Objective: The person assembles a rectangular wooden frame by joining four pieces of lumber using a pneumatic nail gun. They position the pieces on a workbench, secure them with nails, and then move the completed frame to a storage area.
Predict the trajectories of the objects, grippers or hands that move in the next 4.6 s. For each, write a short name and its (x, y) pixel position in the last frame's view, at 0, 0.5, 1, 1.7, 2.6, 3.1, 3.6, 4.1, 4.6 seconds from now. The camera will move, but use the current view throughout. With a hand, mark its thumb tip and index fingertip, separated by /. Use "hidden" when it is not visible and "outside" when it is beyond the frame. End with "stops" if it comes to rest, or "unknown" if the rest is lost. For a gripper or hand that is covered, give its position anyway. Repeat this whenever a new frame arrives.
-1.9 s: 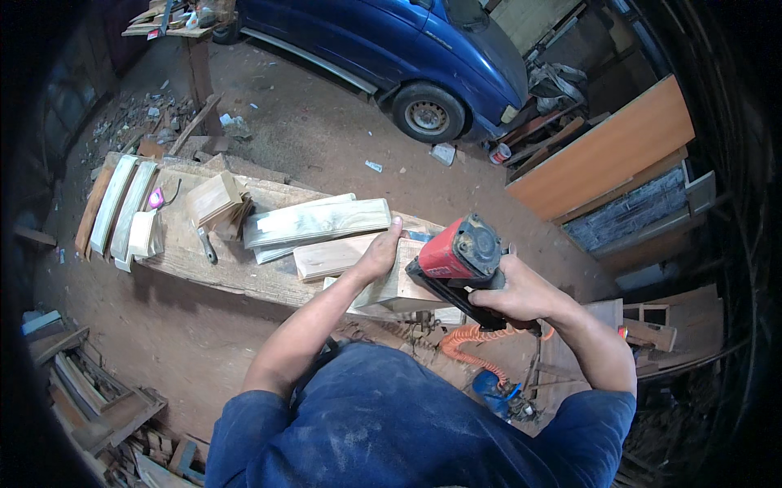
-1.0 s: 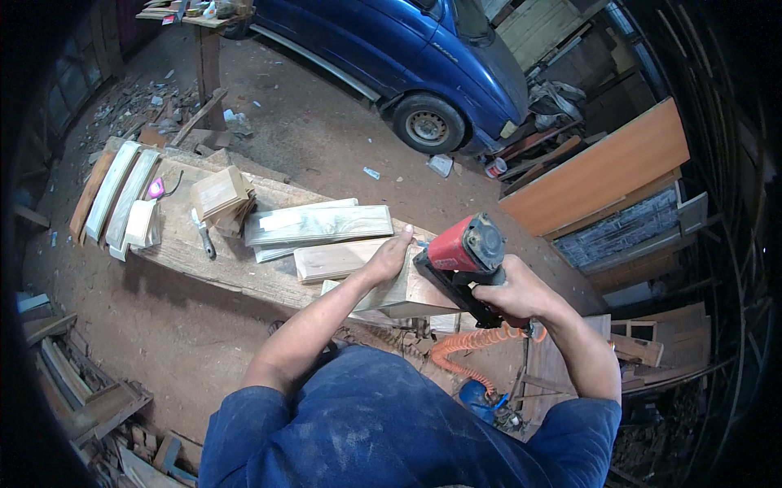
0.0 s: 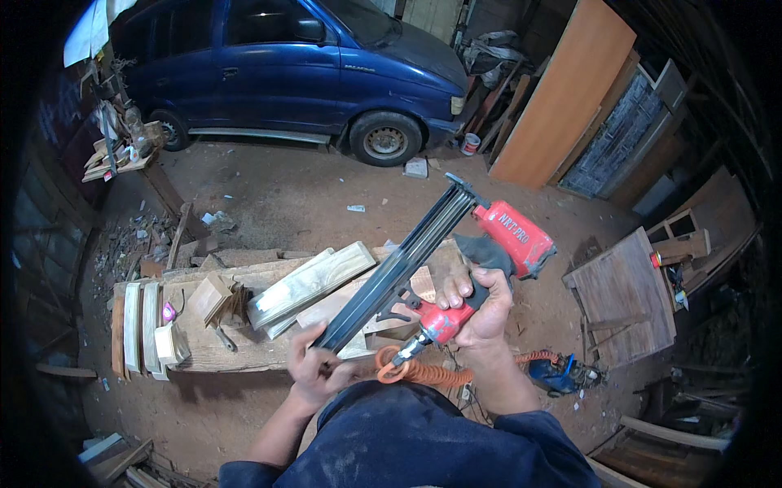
red pneumatic nail gun: (464, 259) (356, 299) (317, 307) (362, 292) (386, 296) (383, 295) (374, 293) (380, 292) (382, 294)
strip of nails: hidden hidden (281, 296) (304, 268) (331, 278) (325, 280) (329, 280) (337, 281) (335, 283)
left hand: (351, 358)/(333, 356) (275, 317)/(271, 310) (272, 305)/(270, 302) (290, 285)/(287, 287) (343, 286)/(334, 276) (325, 297)/(318, 289) (326, 297)/(318, 304) (339, 300)/(322, 290) (339, 309)/(325, 284)
right hand: (479, 271)/(468, 287) (370, 312)/(371, 327) (321, 328)/(326, 338) (361, 308)/(362, 315) (383, 310)/(384, 316) (386, 300)/(385, 305) (374, 303)/(375, 310) (380, 301)/(377, 303) (384, 302)/(387, 317)

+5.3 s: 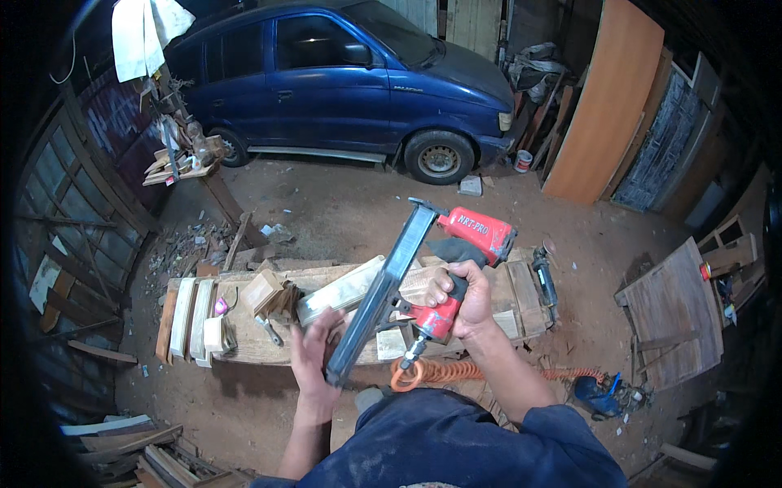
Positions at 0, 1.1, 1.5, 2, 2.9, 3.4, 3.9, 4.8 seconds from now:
red pneumatic nail gun: (440, 262) (578, 337) (562, 343) (525, 354) (500, 334) (495, 324) (498, 333) (504, 351)
rectangular wooden frame: (413, 289) (408, 270) (411, 301) (409, 344) (403, 353) stops
left hand: (293, 323)/(332, 306) (428, 281)/(417, 268) (406, 275)/(400, 276) (432, 327)/(421, 331) (466, 313)/(462, 318) stops
right hand: (455, 266)/(453, 286) (582, 346)/(578, 350) (561, 347)/(558, 347) (518, 364)/(519, 364) (495, 342)/(498, 346) (492, 333)/(496, 338) (497, 344)/(498, 346) (500, 359)/(501, 356)

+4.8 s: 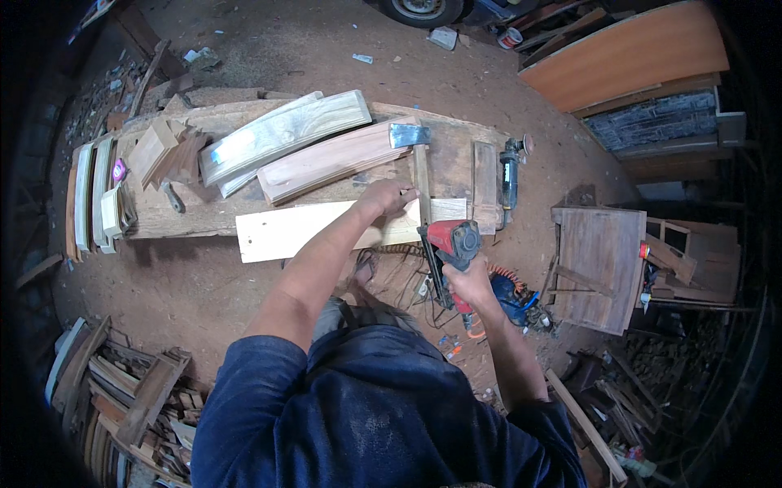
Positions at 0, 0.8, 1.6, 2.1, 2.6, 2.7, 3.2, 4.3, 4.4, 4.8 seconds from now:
red pneumatic nail gun: (452, 257) (472, 286) (463, 292) (465, 277) (453, 236) (453, 237) (455, 247) (451, 259) (452, 259) (453, 268)
rectangular wooden frame: (330, 229) (330, 222) (331, 210) (337, 218) (335, 228) stops
left hand: (420, 195)/(410, 194) (351, 241)/(333, 211) (313, 198)/(313, 183) (332, 242)/(343, 214) (347, 254)/(363, 212) stops
right hand: (446, 267)/(446, 261) (464, 295)/(464, 294) (457, 300)/(457, 300) (457, 288)/(457, 288) (446, 248)/(447, 252) (447, 248)/(448, 251) (448, 257)/(447, 260) (446, 268)/(446, 265) (445, 270)/(445, 265) (447, 277)/(448, 277)

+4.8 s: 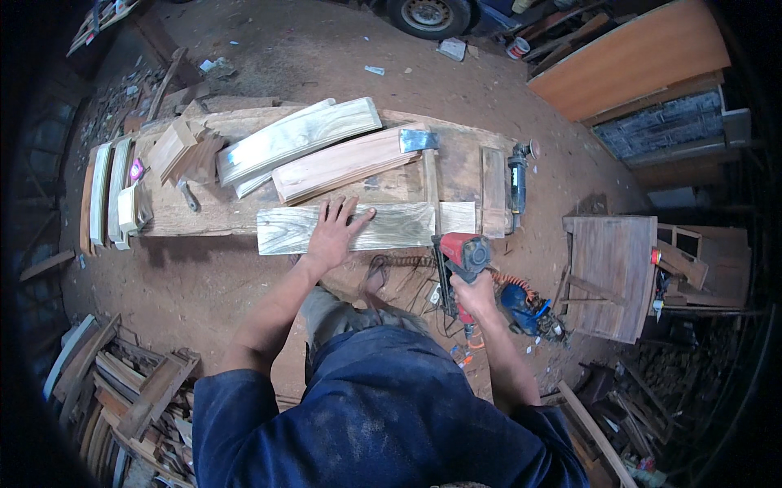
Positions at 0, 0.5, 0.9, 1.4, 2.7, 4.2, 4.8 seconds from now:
red pneumatic nail gun: (462, 267) (472, 277) (479, 292) (474, 288) (458, 253) (458, 236) (455, 249)
rectangular wooden frame: (347, 228) (345, 227) (351, 217) (346, 179) (341, 212) stops
left hand: (358, 252)/(374, 210) (378, 247)/(364, 204) (382, 211)/(349, 194) (306, 142)/(326, 144) (407, 203)/(417, 192) (417, 200)/(412, 198) (407, 200)/(425, 190)
right hand: (456, 276)/(457, 276) (461, 285)/(462, 282) (474, 302)/(474, 298) (469, 297)/(469, 298) (450, 265)/(450, 266) (450, 247)/(450, 249) (450, 262)/(451, 260)

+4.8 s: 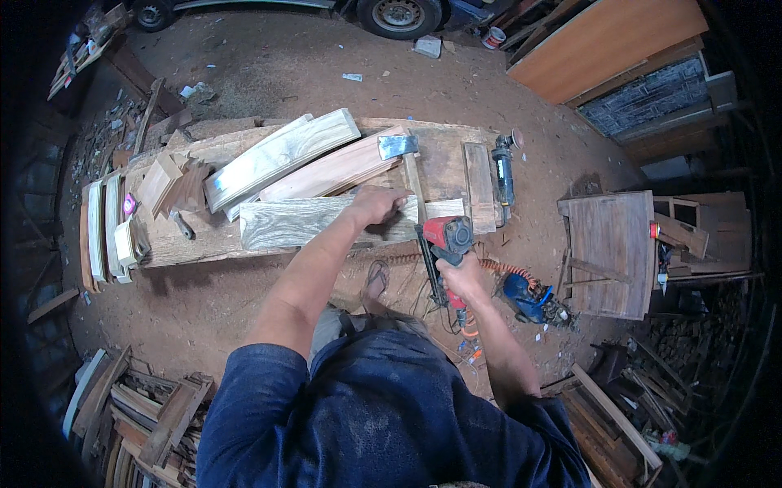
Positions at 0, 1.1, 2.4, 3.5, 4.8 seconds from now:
red pneumatic nail gun: (445, 250) (444, 259) (468, 303) (458, 201) (462, 203)
rectangular wooden frame: (328, 221) (329, 220) (338, 220) (330, 220) (256, 192)
hatchet with wooden handle: (408, 171) (408, 171) (408, 171) (408, 171) (385, 277)
left hand: (393, 206)/(410, 194) (406, 202)/(408, 195) (321, 215)/(311, 201) (370, 197)/(353, 185) (153, 185)/(195, 160)
right hand: (440, 263)/(442, 261) (439, 269)/(440, 271) (461, 313)/(462, 315) (453, 216)/(469, 199) (418, 279)/(415, 269)

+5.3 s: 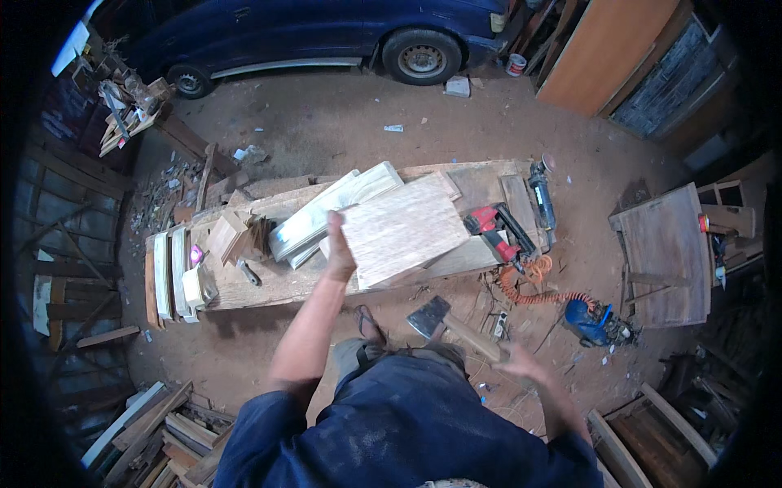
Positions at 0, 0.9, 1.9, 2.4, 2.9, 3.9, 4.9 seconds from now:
rectangular wooden frame: (401, 229) (413, 239) (395, 253) (389, 266) (397, 267) (400, 264) (390, 272)
hatchet with wooden handle: (455, 329) (428, 283) (452, 239) (482, 268) (463, 254) (507, 202) (507, 202)
left hand: (323, 215)/(363, 202) (378, 232)/(385, 235) (370, 212)/(386, 235) (423, 226)/(407, 242) (421, 230)/(409, 247) (466, 263)/(448, 225) (464, 268)/(449, 228)
right hand: (489, 367)/(493, 350) (476, 336)/(499, 317) (468, 311)/(487, 300) (498, 303)/(504, 298) (483, 285)/(488, 282) (483, 250)/(494, 223) (490, 254)/(493, 257)

